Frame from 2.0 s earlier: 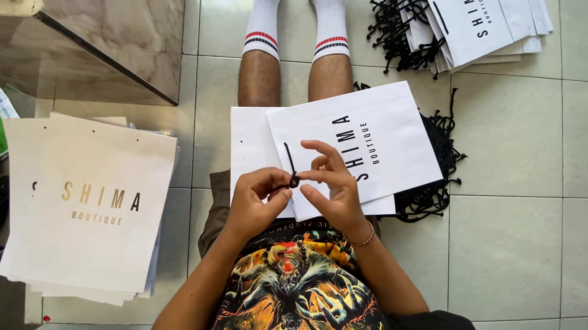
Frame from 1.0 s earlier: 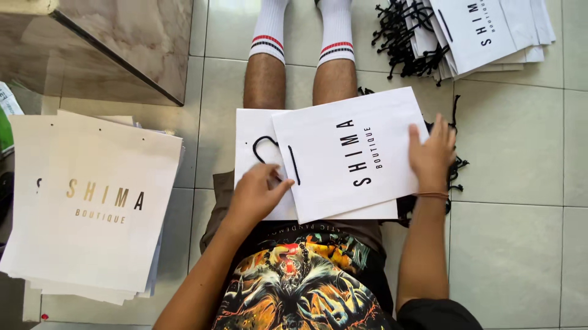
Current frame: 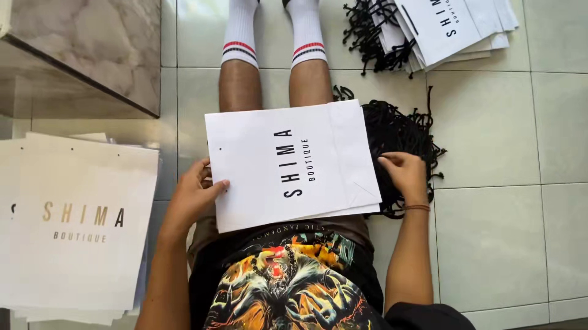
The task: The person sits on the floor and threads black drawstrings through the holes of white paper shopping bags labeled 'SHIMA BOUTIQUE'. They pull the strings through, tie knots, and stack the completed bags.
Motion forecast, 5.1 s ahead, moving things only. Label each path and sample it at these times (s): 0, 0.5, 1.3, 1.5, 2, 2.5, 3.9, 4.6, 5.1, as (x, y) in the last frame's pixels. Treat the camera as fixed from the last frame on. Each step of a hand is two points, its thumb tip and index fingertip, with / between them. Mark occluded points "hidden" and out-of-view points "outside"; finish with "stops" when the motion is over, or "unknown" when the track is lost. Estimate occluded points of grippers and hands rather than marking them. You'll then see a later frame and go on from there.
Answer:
white SHIMA paper bag: (292, 165) (312, 167) (314, 167) (312, 168) (312, 168) (316, 167) (324, 165) (319, 164) (319, 164)
black drawstring cord: hidden (308, 164) (327, 166) (324, 166) (321, 166) (323, 165) (267, 170) (262, 161) (266, 167)
left hand: (229, 184)/(215, 159) (274, 181)/(264, 149) (272, 182)/(271, 173) (261, 184)/(260, 171) (249, 182)/(242, 168) (243, 174)/(236, 160) (210, 168)/(214, 172) (259, 167)/(256, 164) (255, 171)/(260, 174)
right hand: (378, 160)/(382, 155) (317, 175)/(308, 166) (272, 188)/(262, 165) (263, 188)/(262, 176) (253, 174)/(251, 176) (249, 158)/(251, 158) (261, 172)/(256, 160) (264, 167)/(256, 161) (262, 169)/(262, 175)

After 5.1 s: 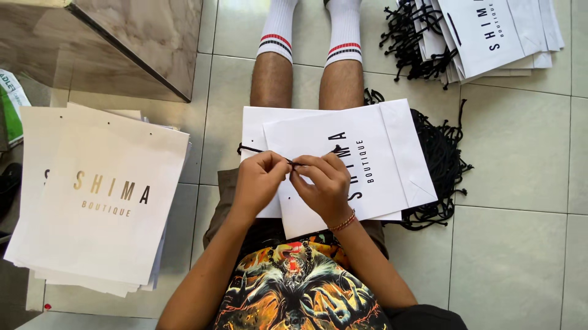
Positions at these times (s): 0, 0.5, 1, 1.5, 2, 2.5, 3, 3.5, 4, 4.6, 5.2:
white SHIMA paper bag: (351, 167) (351, 167) (351, 167) (347, 162) (352, 162) (352, 162) (350, 160) (351, 160) (352, 159) (354, 153) (354, 146)
black drawstring cord: (296, 163) (297, 162) (293, 158) (373, 153) (307, 162) (309, 166) (328, 156) (328, 158) (328, 161) (332, 160) (294, 166)
left hand: (284, 165)/(288, 168) (294, 168)/(293, 163) (286, 162)/(287, 160) (282, 165)/(272, 145) (305, 185)/(304, 169) (293, 179)/(283, 158) (276, 186)/(270, 176) (283, 188)/(281, 182) (288, 189)/(288, 190) (296, 191)/(291, 192) (259, 182)/(267, 176)
right hand: (293, 164)/(293, 170) (304, 162)/(300, 161) (297, 157)/(292, 156) (468, 166)/(470, 163) (310, 177)/(308, 174) (296, 183)/(298, 176) (292, 186)/(293, 186) (288, 192)/(288, 190) (296, 193)/(290, 189) (303, 190)/(296, 177) (294, 201)/(290, 176)

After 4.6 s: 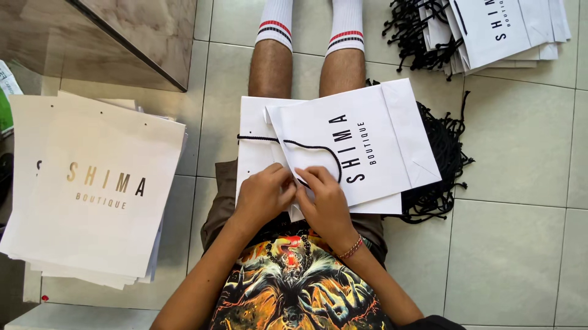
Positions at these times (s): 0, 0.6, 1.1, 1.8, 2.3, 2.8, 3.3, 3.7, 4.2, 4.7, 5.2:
white SHIMA paper bag: (354, 147) (354, 140) (356, 139) (356, 139) (356, 139) (356, 137) (352, 142) (353, 131) (344, 123) (376, 110) (534, 14)
white SHIMA paper bag: (256, 151) (256, 151) (256, 151) (256, 151) (256, 151) (256, 151) (256, 151) (256, 151) (256, 151) (256, 151) (345, 161)
black drawstring cord: (256, 138) (256, 138) (256, 138) (256, 138) (256, 138) (256, 138) (256, 138) (280, 137) (253, 125) (299, 115) (397, 50)
black drawstring cord: (331, 153) (291, 160) (298, 174) (304, 173) (310, 185) (293, 159) (290, 187) (303, 184) (291, 171) (310, 162) (390, 92)
left hand: (293, 185)/(288, 186) (255, 177)/(264, 170) (295, 172)/(292, 157) (300, 178)/(305, 175) (314, 193)/(315, 187) (281, 173)/(267, 153) (283, 157)/(280, 155) (258, 137)/(245, 136) (288, 165)/(290, 164) (291, 161)/(301, 162) (274, 150)/(249, 130)
right hand: (301, 184)/(294, 170) (292, 195)/(287, 170) (308, 189)/(296, 185) (307, 176)/(307, 173) (320, 186)/(316, 184) (296, 191)/(301, 161) (310, 191)/(299, 182) (323, 180)/(314, 178) (301, 221)/(301, 217) (394, 162)/(427, 132) (417, 126)/(428, 119)

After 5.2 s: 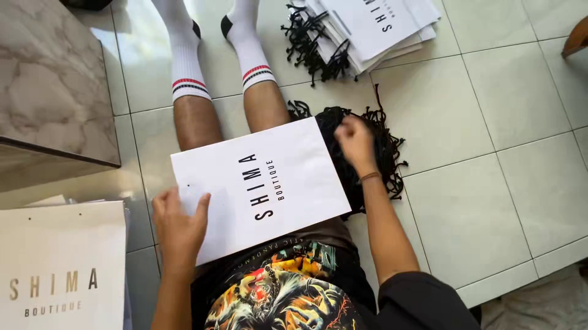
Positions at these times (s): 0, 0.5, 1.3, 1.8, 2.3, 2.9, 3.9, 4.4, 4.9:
white SHIMA paper bag: (262, 188) (261, 186) (288, 183) (288, 183) (288, 183) (287, 183) (288, 183) (290, 182) (278, 186)
black drawstring cord: (284, 77) outside hidden hidden hidden hidden hidden hidden hidden
black drawstring cord: (294, 112) (340, 27) stops
black drawstring cord: hidden hidden (267, 185) (295, 173) (292, 174) (299, 173) (295, 175) (280, 186) (233, 205)
left hand: (207, 198)/(177, 188) (203, 208)/(186, 187) (234, 203)/(230, 195) (242, 199)/(238, 191) (227, 205)/(222, 195) (211, 192)/(208, 185) (220, 192)/(219, 194) (213, 199)/(214, 195) (215, 202)/(219, 187)
right hand: (335, 130)/(341, 121) (351, 144)/(350, 137) (262, 189)/(257, 187) (242, 208)/(232, 187) (227, 203)/(223, 203) (223, 186)/(224, 183) (230, 193)/(222, 189) stops

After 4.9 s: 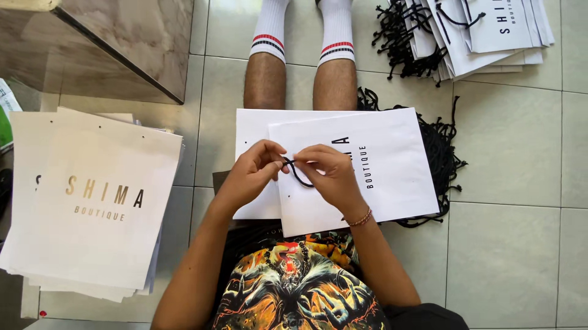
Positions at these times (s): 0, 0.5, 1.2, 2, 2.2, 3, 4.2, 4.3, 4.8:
black drawstring cord: (296, 174) (292, 156) (299, 169) (300, 170) (299, 169) (372, 155) (323, 157) (325, 158) (334, 160)
left hand: (279, 166)/(286, 153) (293, 162)/(291, 163) (295, 158)/(297, 159) (297, 169)/(299, 166) (297, 167)/(297, 165) (281, 164)/(273, 147) (287, 183)/(279, 164) (286, 190)/(280, 176) (281, 186)/(280, 177)
right hand: (298, 164)/(294, 156) (295, 166)/(290, 157) (304, 157)/(300, 158) (307, 160)/(305, 165) (305, 161)/(303, 165) (463, 163)/(465, 159) (292, 182)/(291, 180) (292, 185)/(290, 186) (292, 185)/(296, 186)

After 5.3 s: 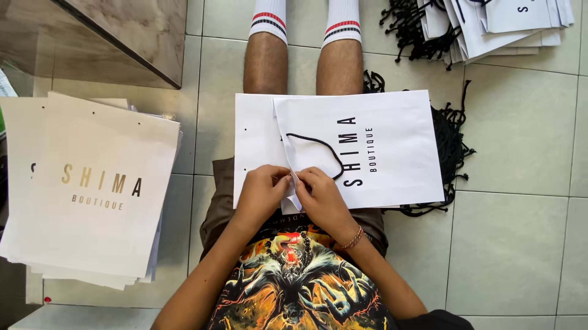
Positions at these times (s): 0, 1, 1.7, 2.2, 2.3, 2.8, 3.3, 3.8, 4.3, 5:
white SHIMA paper bag: (358, 150) (363, 146) (360, 144) (360, 144) (360, 144) (360, 144) (360, 144) (353, 145) (339, 154) (333, 158)
black drawstring cord: (331, 149) (335, 149) (296, 168) (300, 166) (301, 168) (308, 171) (311, 177) (259, 140) (226, 95) (240, 136)
left hand: (288, 178)/(289, 171) (292, 183)/(289, 183) (290, 180)/(294, 161) (302, 171)/(302, 174) (297, 172)/(299, 174) (305, 183)/(307, 177) (310, 180)/(313, 179) (291, 172)/(279, 163) (241, 138)/(245, 142) (269, 183)/(252, 144)
right hand: (296, 180)/(290, 176) (304, 182)/(296, 164) (303, 173)/(298, 161) (301, 177)/(298, 165) (303, 172)/(303, 171) (317, 174)/(313, 172) (322, 175)/(319, 176) (422, 121)/(437, 114) (419, 152)/(426, 144) (434, 138)/(431, 124)

